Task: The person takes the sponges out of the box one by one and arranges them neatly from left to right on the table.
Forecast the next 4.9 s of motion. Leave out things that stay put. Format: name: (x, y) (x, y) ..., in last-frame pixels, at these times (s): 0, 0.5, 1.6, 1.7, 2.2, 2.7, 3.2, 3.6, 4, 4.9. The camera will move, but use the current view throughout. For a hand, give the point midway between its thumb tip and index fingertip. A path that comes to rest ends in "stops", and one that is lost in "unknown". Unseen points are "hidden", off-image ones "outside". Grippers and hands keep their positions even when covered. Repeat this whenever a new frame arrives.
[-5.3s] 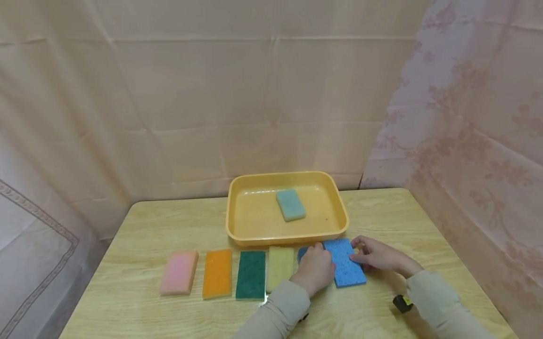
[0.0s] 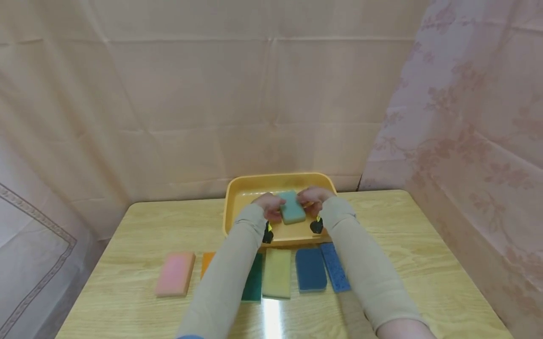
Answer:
pale mint green sponge: hidden (294, 208) (295, 203) (296, 203) (298, 199) (300, 198) (303, 198) (309, 196) (317, 196) (335, 204)

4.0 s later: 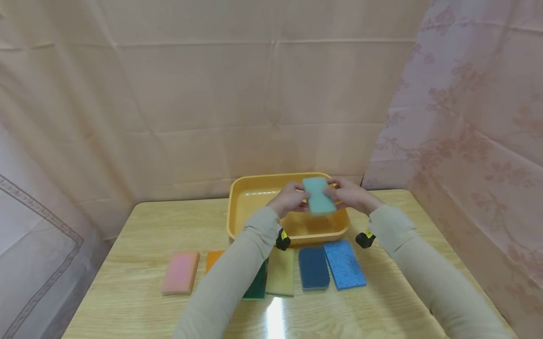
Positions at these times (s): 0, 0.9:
pale mint green sponge: (319, 196) (337, 203)
left hand: (309, 193) (326, 199)
right hand: (324, 187) (341, 193)

